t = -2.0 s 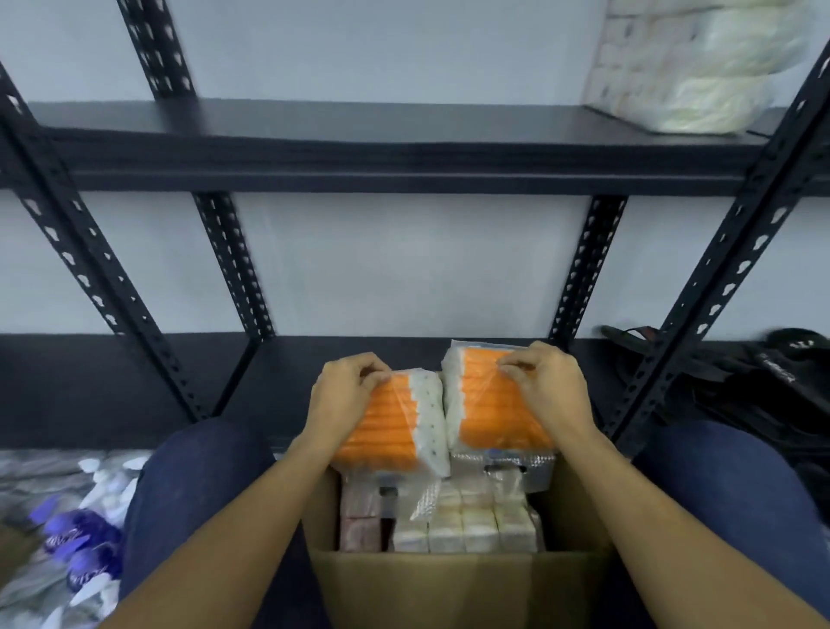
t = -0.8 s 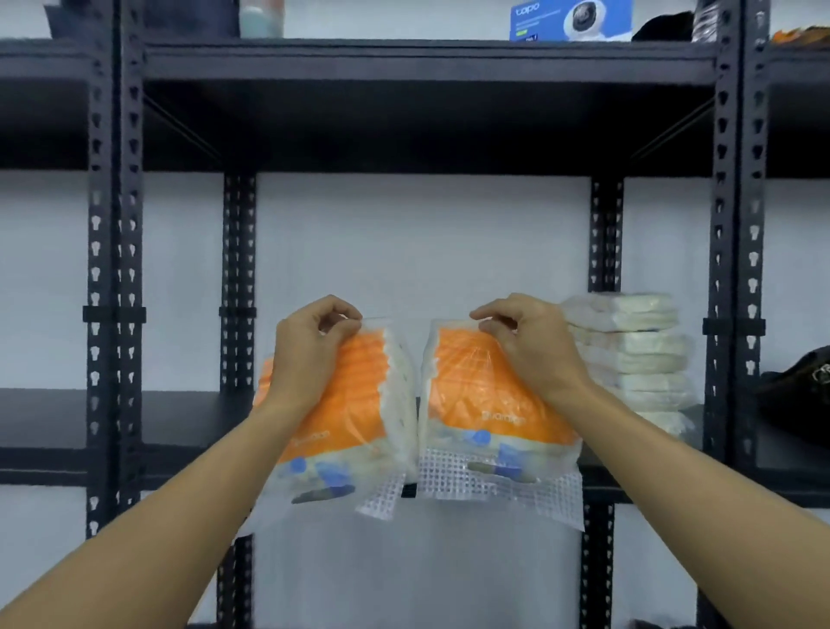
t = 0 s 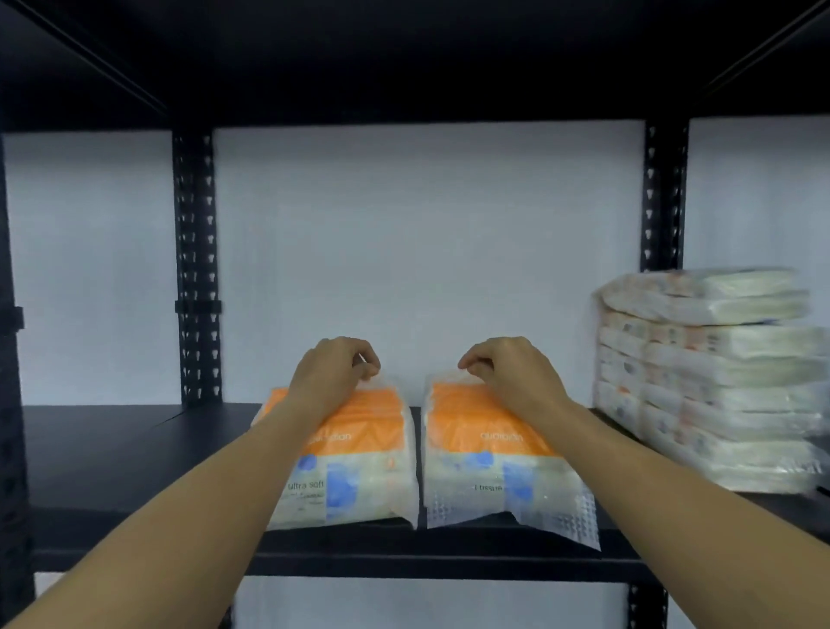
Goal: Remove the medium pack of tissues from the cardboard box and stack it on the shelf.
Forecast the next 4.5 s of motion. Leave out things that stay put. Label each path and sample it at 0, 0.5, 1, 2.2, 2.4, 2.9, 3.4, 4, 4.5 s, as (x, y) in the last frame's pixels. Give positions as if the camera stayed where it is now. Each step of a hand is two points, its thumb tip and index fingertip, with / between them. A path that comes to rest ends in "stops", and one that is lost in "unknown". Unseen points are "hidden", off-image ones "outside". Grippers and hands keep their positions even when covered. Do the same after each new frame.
orange and white medium tissue pack: (344, 454) (340, 472) (309, 473) (224, 404) (226, 404) (227, 401) (208, 404) (177, 393) (150, 391)
orange and white medium tissue pack: (503, 454) (499, 458) (489, 457) (432, 439) (433, 441) (432, 438) (430, 429) (342, 377) (244, 335)
left hand: (363, 367)/(375, 373) (403, 451)/(395, 396) (375, 474)/(372, 400) (274, 408)/(274, 366) (267, 409)/(271, 366) (257, 406)/(260, 366) (259, 427)/(257, 392) (244, 413)/(228, 386) (251, 421)/(223, 390)
right hand: (476, 364)/(460, 368) (458, 462)/(452, 388) (452, 491)/(443, 398) (397, 458)/(403, 388) (397, 457)/(403, 387) (398, 458)/(409, 387) (399, 447)/(407, 394) (324, 377)/(337, 345) (227, 334)/(238, 305)

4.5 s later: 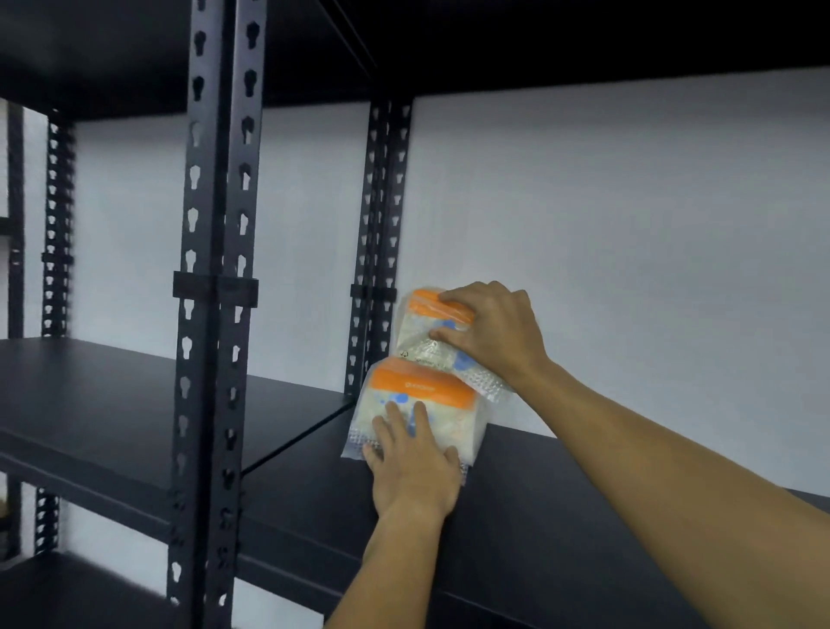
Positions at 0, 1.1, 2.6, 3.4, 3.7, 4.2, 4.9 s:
orange and white medium tissue pack: (420, 410) (420, 410) (429, 428) (429, 429) (428, 435) stops
orange and white medium tissue pack: (447, 335) (430, 358) (425, 362) (427, 357) (438, 355) (428, 355) (428, 355)
left hand: (447, 440)/(413, 396) (391, 393)/(371, 380) (397, 338)/(365, 308) (400, 343)/(384, 310) (431, 360)/(413, 323) (615, 498)/(571, 429) outside
right hand: (431, 331)/(441, 298) (458, 347)/(476, 305) (436, 363)/(490, 313) (445, 370)/(472, 318) (496, 393)/(519, 345) (706, 577)/(709, 472) outside

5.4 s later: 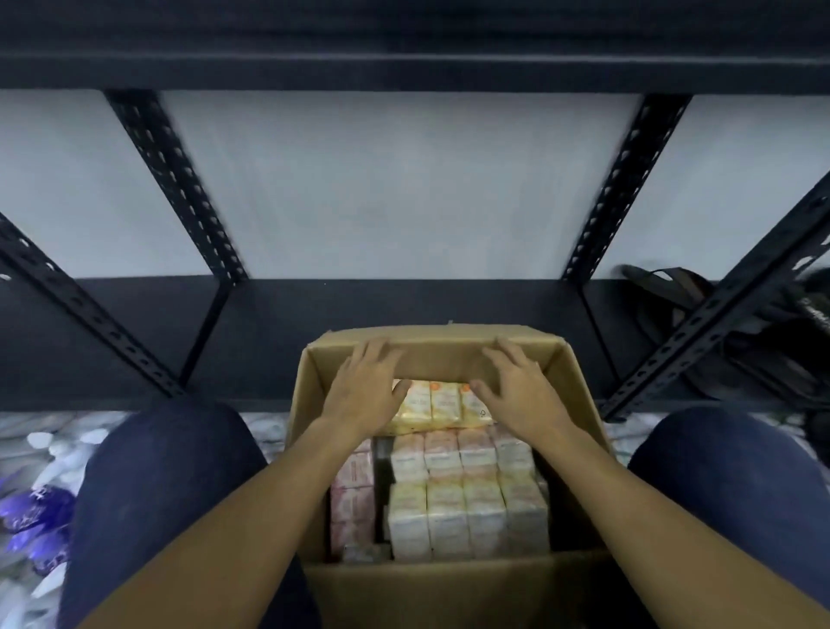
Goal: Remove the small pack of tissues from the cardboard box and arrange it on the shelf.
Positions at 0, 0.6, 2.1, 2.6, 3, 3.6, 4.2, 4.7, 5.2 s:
yellow mini tissue multipack: (438, 403) (433, 403) (396, 423) (393, 432) (396, 432) (391, 427) (379, 394) (356, 289) hidden
pink mini tissue multipack: (460, 454) (461, 450) (464, 449) (462, 448) (460, 449) (464, 450) (503, 429) (643, 367) hidden
left hand: (408, 375)/(405, 344) (407, 414)/(408, 381) (385, 438)/(375, 382) (388, 446)/(379, 400) (388, 450)/(379, 402) (383, 445)/(375, 398) (358, 415)/(351, 360) (315, 315)/(294, 220) unknown
right hand: (472, 378)/(484, 348) (493, 422)/(495, 422) (494, 432)/(488, 435) (485, 447)/(474, 416) (470, 431)/(456, 415) (476, 423)/(463, 424) (508, 386)/(493, 385) (644, 268)/(614, 265) unknown

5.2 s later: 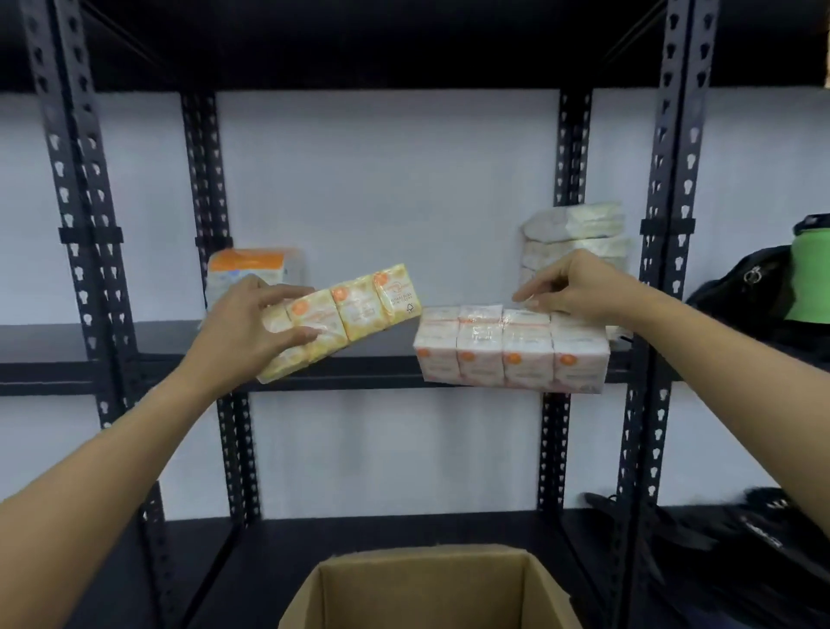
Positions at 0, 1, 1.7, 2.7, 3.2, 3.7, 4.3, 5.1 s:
yellow mini tissue multipack: (337, 320) (351, 310) (358, 324) (350, 324) (349, 324) (350, 324) (353, 322) (356, 298)
pink mini tissue multipack: (511, 349) (481, 332) (481, 331) (455, 305) stops
left hand: (318, 333)/(313, 292) (343, 313)/(339, 287) (384, 298)/(369, 278) (386, 322)/(378, 290) (388, 323)/(379, 290) (388, 321)/(380, 289) (382, 318)/(377, 283) (362, 301)/(369, 279)
right hand: (527, 305)/(516, 299) (502, 303)/(487, 304) (457, 333)/(448, 301) (450, 309)/(433, 286) (446, 306)/(428, 285) (430, 306)/(428, 287) (428, 306)/(433, 283) (430, 306)/(437, 279)

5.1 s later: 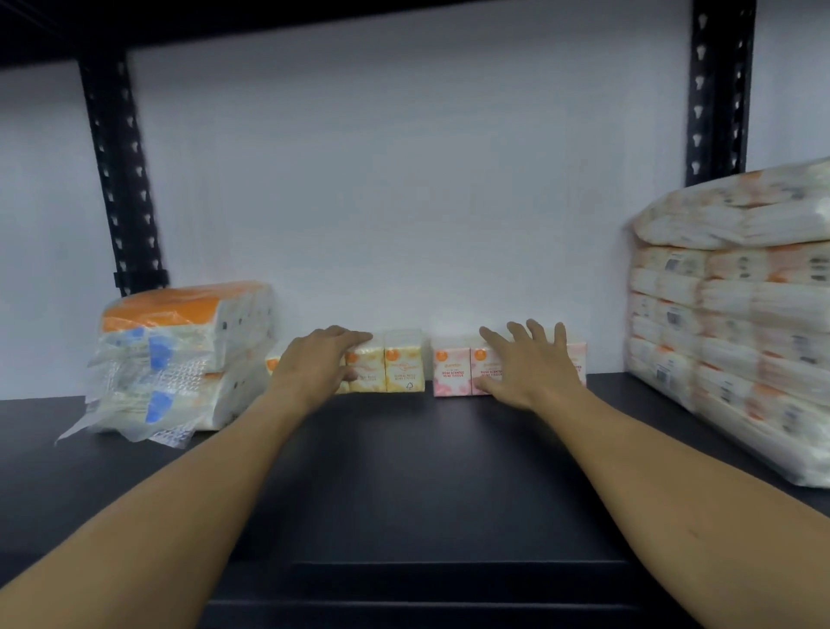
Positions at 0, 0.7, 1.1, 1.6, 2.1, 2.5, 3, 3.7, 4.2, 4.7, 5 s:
yellow mini tissue multipack: (346, 364) (358, 372) stops
left hand: (355, 368)/(367, 330) (362, 373)/(376, 334) (387, 381)/(376, 330) (397, 381)/(373, 324) (400, 379)/(372, 319) (406, 378)/(378, 329) (395, 439)/(362, 373) outside outside outside outside
right hand: (474, 373)/(483, 322) (479, 370)/(486, 329) (485, 368)/(489, 329) (478, 368)/(493, 324) (475, 370)/(495, 319) (465, 364)/(484, 312) (490, 414)/(508, 350) outside outside outside outside

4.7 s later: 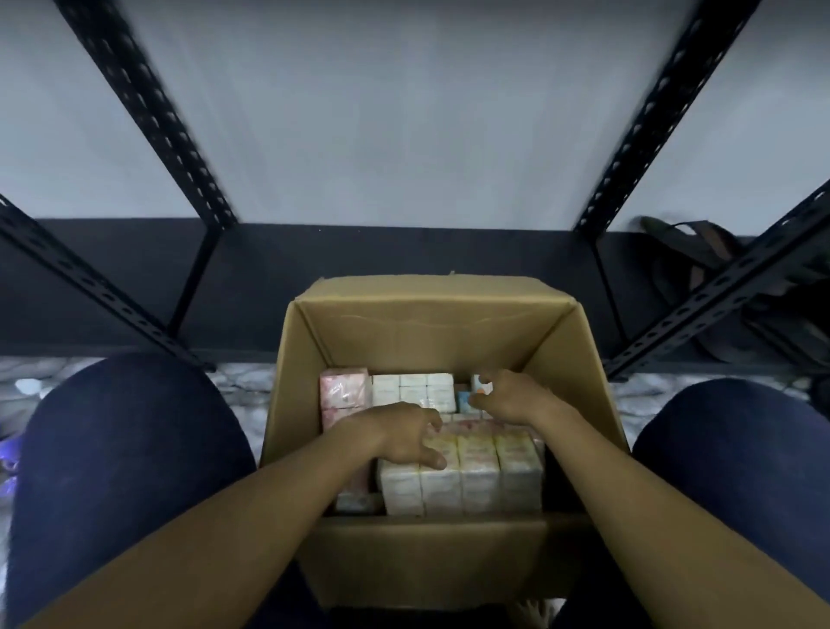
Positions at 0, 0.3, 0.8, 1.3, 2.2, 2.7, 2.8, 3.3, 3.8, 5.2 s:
yellow mini tissue multipack: (460, 475) (462, 473) (417, 417) (420, 411) (386, 416) (372, 411) (374, 408) (374, 403) (339, 379) outside
pink mini tissue multipack: (469, 427) (469, 427) (493, 438) (479, 441) (473, 439) (465, 439) (463, 438) (486, 426) (541, 402) hidden
left hand: (447, 462)/(442, 421) (437, 491)/(449, 430) (391, 413)/(399, 382) (420, 421)/(431, 367) (396, 409)/(387, 373) (387, 388)/(367, 363) (388, 385)/(368, 359) (395, 377)/(380, 347) (365, 323)/(352, 278) outside
right hand: (466, 392)/(479, 386) (464, 398)/(476, 394) (478, 374)/(481, 386) (484, 376)/(481, 384) (471, 449)/(466, 396) (471, 451)/(454, 397) (461, 439)/(450, 395) (475, 412)/(467, 383) (535, 379)/(518, 342) unknown

